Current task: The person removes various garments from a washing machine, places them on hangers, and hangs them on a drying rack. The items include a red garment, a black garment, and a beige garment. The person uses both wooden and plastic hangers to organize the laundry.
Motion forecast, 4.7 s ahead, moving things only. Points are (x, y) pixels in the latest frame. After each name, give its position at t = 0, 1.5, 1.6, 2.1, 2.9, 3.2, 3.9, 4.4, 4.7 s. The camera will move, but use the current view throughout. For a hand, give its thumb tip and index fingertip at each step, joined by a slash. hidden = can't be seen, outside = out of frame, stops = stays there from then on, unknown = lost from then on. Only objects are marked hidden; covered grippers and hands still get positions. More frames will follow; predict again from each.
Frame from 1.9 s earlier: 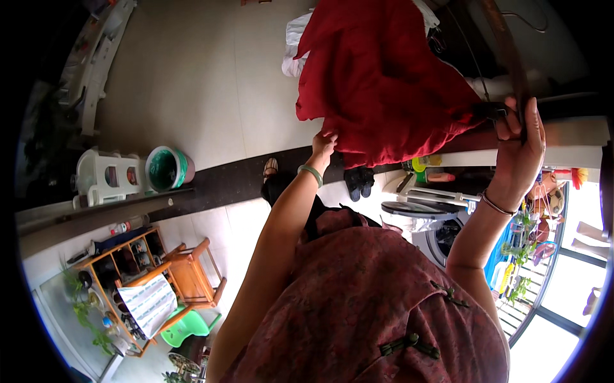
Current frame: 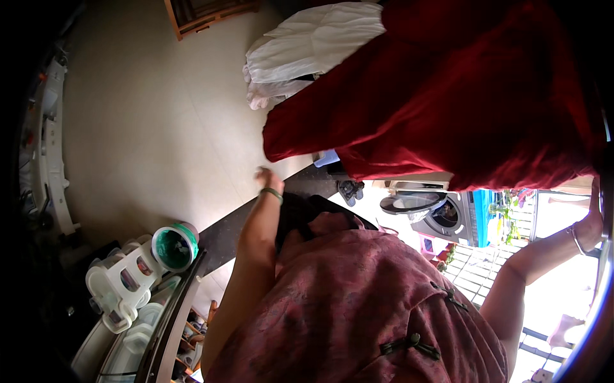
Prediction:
red garment: hidden outside outside (343, 24) (330, 50) stops
wooden clip hanger: hidden outside outside (423, 17) (424, 43) hidden hidden hidden hidden
left hand: (261, 162)/(265, 170) outside outside (397, 40)/(396, 28) (401, 62)/(405, 67) (388, 122)/(394, 131) (436, 247)/(439, 251) (438, 243)/(438, 243) (443, 230)/(443, 230)

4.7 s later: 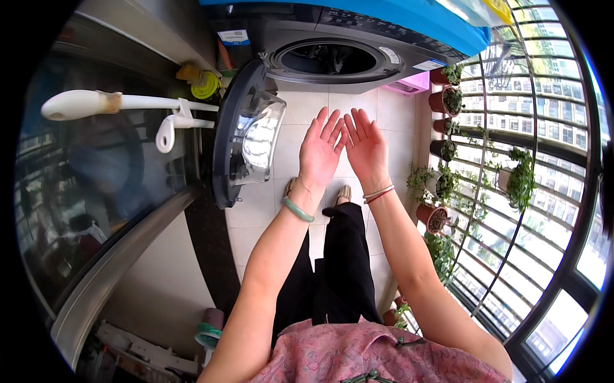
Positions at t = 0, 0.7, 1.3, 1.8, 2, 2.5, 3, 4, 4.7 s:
dark gray lace-trimmed top: hidden hidden (344, 115) (354, 168) (361, 181) (394, 279) (471, 310) (513, 276) (489, 238)
left hand: (315, 120)/(326, 109) (320, 86)/(322, 79) (331, 101)/(341, 97) (286, 200)/(295, 178) (311, 212)/(332, 183) (410, 312)/(447, 242) (494, 261)/(466, 221) unknown
right hand: (375, 121)/(359, 110) (338, 55)/(334, 51) (380, 112)/(369, 117) (417, 123)/(407, 120) (422, 146)/(412, 141) (416, 282)/(392, 244) (571, 273)/(567, 250) (439, 209)/(425, 193) (542, 156)/(541, 145)

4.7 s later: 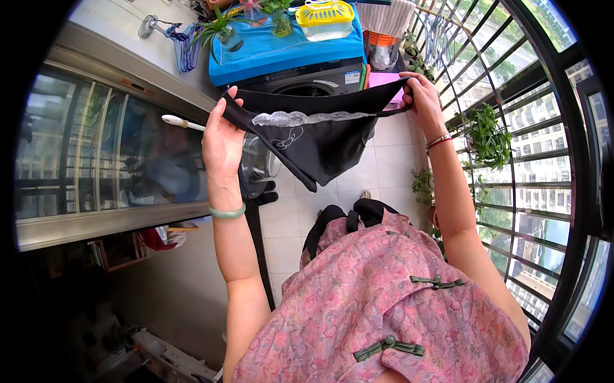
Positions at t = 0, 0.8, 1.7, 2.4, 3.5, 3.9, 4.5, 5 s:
dark gray lace-trimmed top: (317, 139) (409, 102) (409, 51) (416, 46) (409, 47) (411, 48) (410, 58) (424, 88)
purple plastic hanger: hidden hidden hidden hidden (427, 35) (434, 35) (444, 50) (445, 46)
left hand: (218, 98)/(233, 89) (416, 90)/(394, 61) (425, 54)/(417, 50) (425, 47)/(419, 44) (417, 49)/(409, 47) (420, 50)/(415, 47) (418, 62)/(410, 55) (426, 74)/(425, 64)
right hand: (407, 80)/(399, 74) (429, 74)/(422, 57) (427, 60)/(425, 62) (430, 56)/(431, 59) (421, 50)/(423, 48) (431, 51)/(431, 50) (442, 82)/(440, 78) (470, 99)/(460, 92)

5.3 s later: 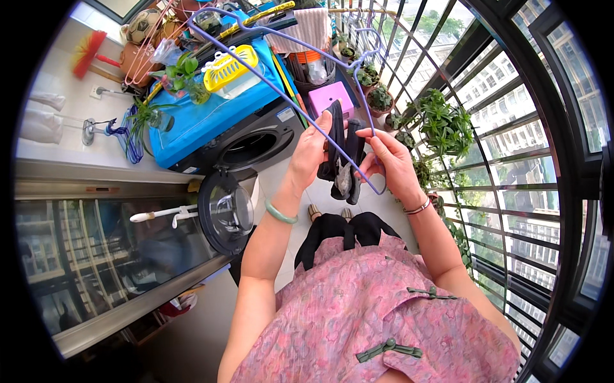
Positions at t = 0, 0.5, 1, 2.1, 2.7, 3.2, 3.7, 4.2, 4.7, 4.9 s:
dark gray lace-trimmed top: (343, 155) (309, 178) (276, 206) (295, 273) (275, 294) (241, 323) (226, 334) (208, 329) (181, 323) (179, 323)
purple plastic hanger: (312, 81) (302, 147) (274, 224) (253, 334) (228, 369) (203, 382) (188, 377) (163, 365) (143, 359) (136, 356)
left hand: (326, 112)/(340, 111) (189, 169)/(202, 157) (160, 228)/(176, 216) (218, 355)/(213, 355) outside outside (182, 382)/(181, 382) (160, 369)/(158, 369) (144, 361)/(141, 353) (134, 357)/(132, 351)
right hand: (376, 137)/(359, 134) (384, 175)/(373, 172) (342, 249)/(335, 247) (387, 274)/(376, 258) (288, 324)/(274, 313) (222, 378)/(215, 375) (201, 377)/(196, 368) (173, 360)/(172, 358) (154, 353)/(153, 350) (148, 351)/(145, 348)

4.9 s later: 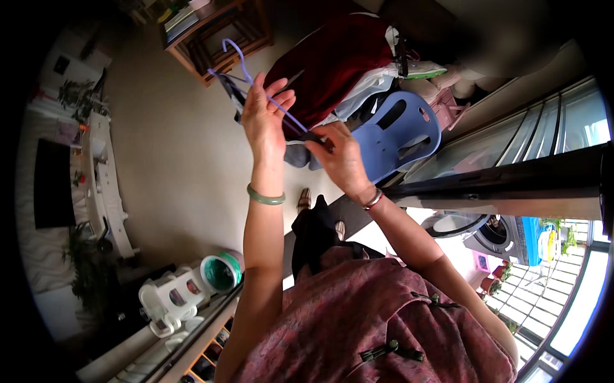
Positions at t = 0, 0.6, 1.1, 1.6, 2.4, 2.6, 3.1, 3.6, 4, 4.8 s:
dark gray lace-trimmed top: (296, 151) (279, 55) (329, 72) (315, 76) (315, 76) (315, 76) (315, 76) hidden hidden hidden
purple plastic hanger: (251, 86) (324, 0) (395, 36) (398, 41) hidden hidden hidden hidden hidden hidden
left hand: (257, 86)/(265, 75) outside/(340, 1) (414, 55)/(410, 50) (409, 50)/(412, 57) (432, 233)/(440, 243) (444, 266)/(448, 275) (471, 278)/(472, 281) (489, 259)/(488, 258) (488, 238)/(488, 235) (475, 220)/(474, 218)
right hand: (310, 145)/(315, 133) (326, 46)/(326, 44) (392, 70)/(389, 69) (424, 91)/(411, 87) (436, 289)/(441, 267) (435, 313)/(443, 296) (465, 308)/(468, 297) (492, 277)/(490, 269) (498, 248)/(493, 242) (491, 215)/(489, 211)

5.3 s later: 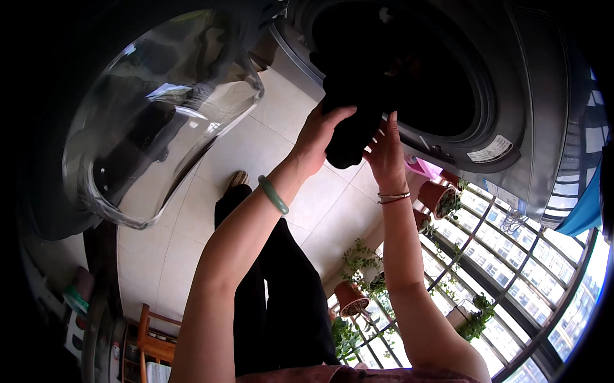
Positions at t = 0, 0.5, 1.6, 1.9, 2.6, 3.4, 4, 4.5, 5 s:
black garment: (353, 110) (339, 217) hidden hidden hidden hidden hidden hidden outside
left hand: (353, 106)/(352, 99) (170, 227)/(200, 200) unknown
right hand: (384, 116)/(370, 116) (468, 217)/(459, 193) unknown

